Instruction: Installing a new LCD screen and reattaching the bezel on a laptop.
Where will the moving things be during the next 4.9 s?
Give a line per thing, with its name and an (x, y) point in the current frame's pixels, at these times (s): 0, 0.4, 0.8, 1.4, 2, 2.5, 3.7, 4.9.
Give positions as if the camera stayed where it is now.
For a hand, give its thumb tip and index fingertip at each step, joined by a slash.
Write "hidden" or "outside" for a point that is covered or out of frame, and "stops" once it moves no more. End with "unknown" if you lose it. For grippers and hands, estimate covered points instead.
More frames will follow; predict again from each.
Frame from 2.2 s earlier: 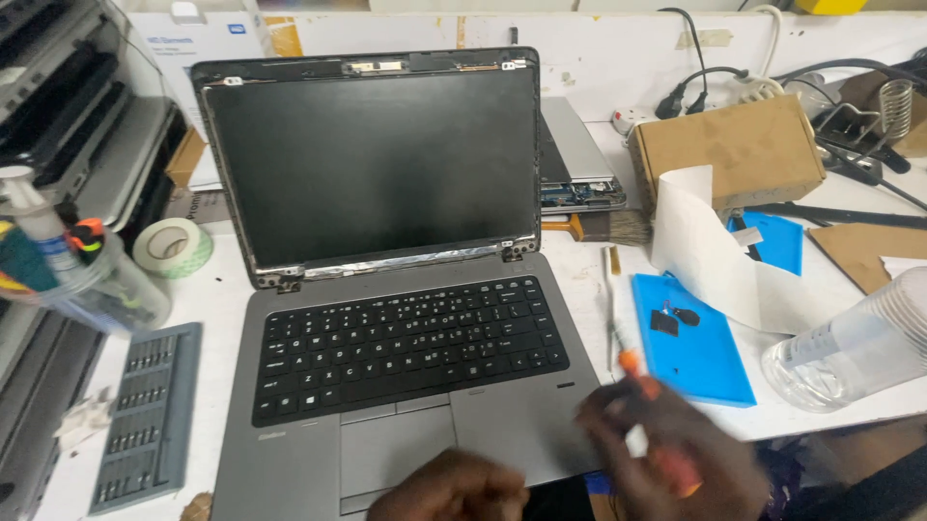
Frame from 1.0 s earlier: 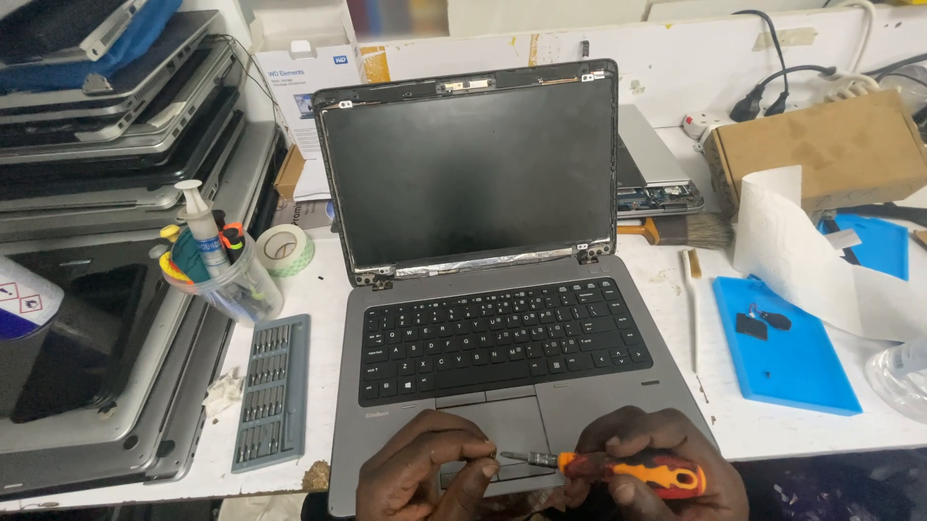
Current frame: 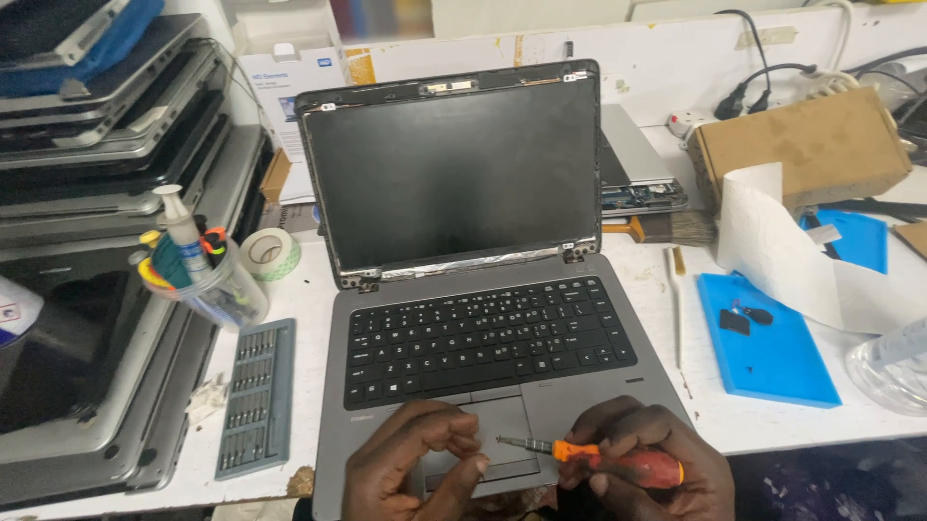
orange and red screwdriver: (608, 459) (689, 296) (623, 258) (606, 261) (584, 245) (577, 243) (577, 246) (595, 246)
left hand: (486, 449)/(480, 421) (479, 201)/(462, 151) (554, 82)/(536, 66) (554, 111)/(527, 65) (560, 115)/(530, 63) (558, 115)/(529, 62) (544, 108)/(525, 56) (556, 121)/(531, 91)
right hand: (594, 476)/(606, 455) (664, 296)/(676, 289) (607, 261)/(614, 253) (598, 262)/(593, 260) (581, 245)/(586, 232) (577, 241)/(592, 234) (578, 251)/(583, 232) (588, 258)/(595, 233)

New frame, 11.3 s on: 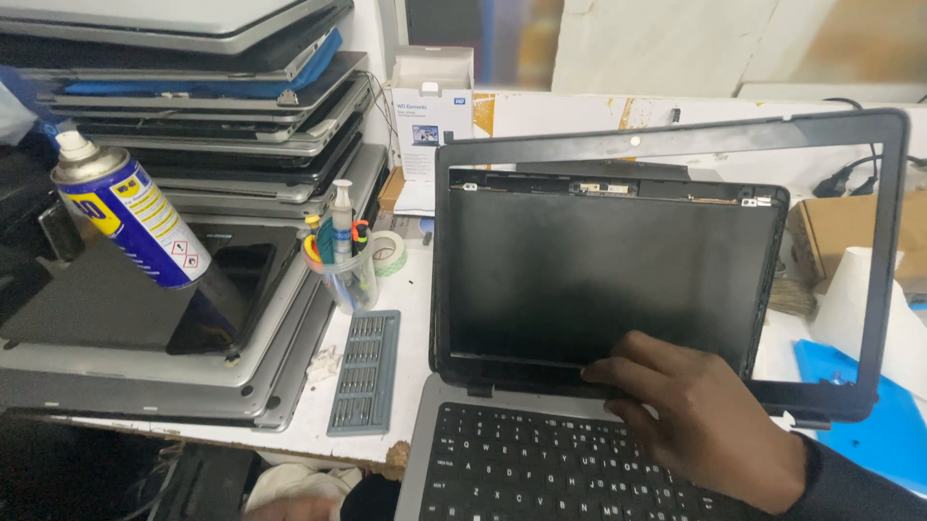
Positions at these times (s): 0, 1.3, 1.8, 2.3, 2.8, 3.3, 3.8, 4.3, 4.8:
black laptop screen bezel: (659, 268) (611, 279) (610, 279) (607, 282) (592, 280) (595, 278) (600, 280) (606, 281) (609, 276)
left hand: (346, 507)/(356, 479) (438, 357)/(430, 354) (440, 356)/(430, 354) (440, 357)/(431, 354) (440, 360)/(430, 341) (457, 371)/(430, 340) (459, 365)/(429, 341) (456, 365)/(426, 343) (456, 372)/(426, 336)
right hand: (618, 400)/(585, 376) (594, 386)/(571, 363) (608, 387)/(576, 366) (770, 324)/(783, 310) (758, 369)/(769, 326) (743, 379)/(777, 332) (744, 383)/(778, 335) (741, 382)/(779, 348) (744, 381)/(780, 347)

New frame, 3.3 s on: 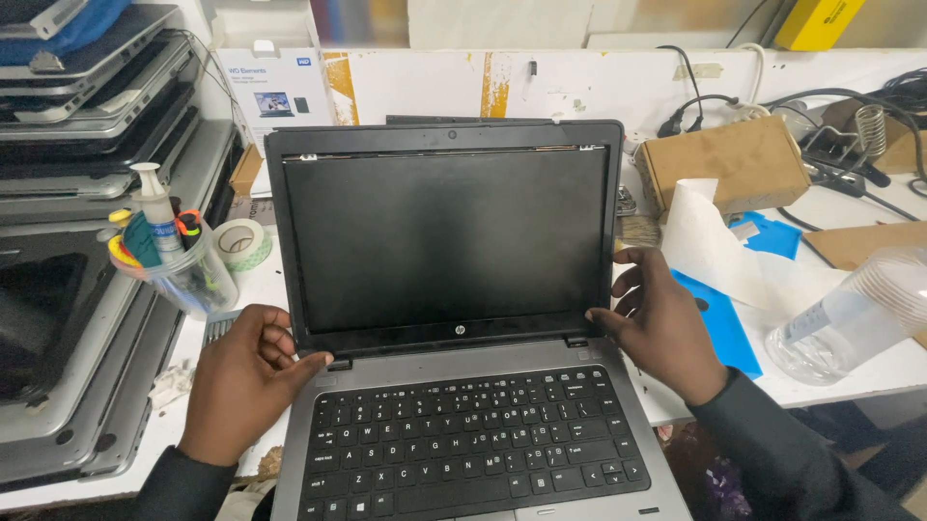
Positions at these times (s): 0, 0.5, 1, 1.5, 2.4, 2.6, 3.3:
black laptop screen bezel: (452, 239) (458, 239) (465, 240) (464, 234) (493, 225) (514, 180) (519, 174)
left hand: (323, 359)/(288, 331) (325, 352)/(286, 332) (324, 353)/(284, 336) (317, 360)/(272, 329) (319, 398)/(330, 370) (318, 393)/(332, 369) (317, 394)/(343, 356)
right hand: (594, 313)/(617, 265) (597, 316)/(619, 267) (596, 315)/(622, 279) (598, 314)/(624, 278) (628, 280)/(647, 271) (653, 266)/(670, 245) (648, 276)/(667, 255)

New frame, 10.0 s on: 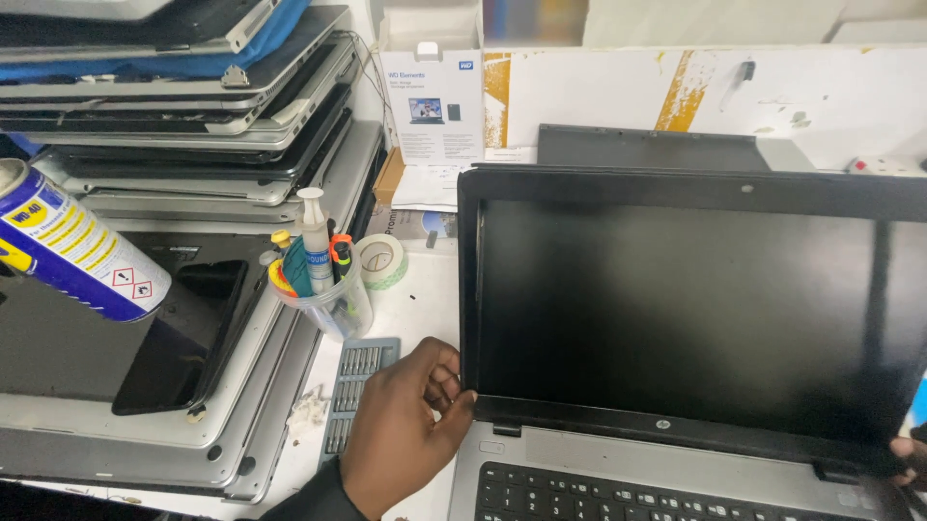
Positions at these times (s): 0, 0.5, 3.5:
left hand: (468, 397)/(460, 382) (462, 401)/(459, 388) (508, 468)/(508, 432)

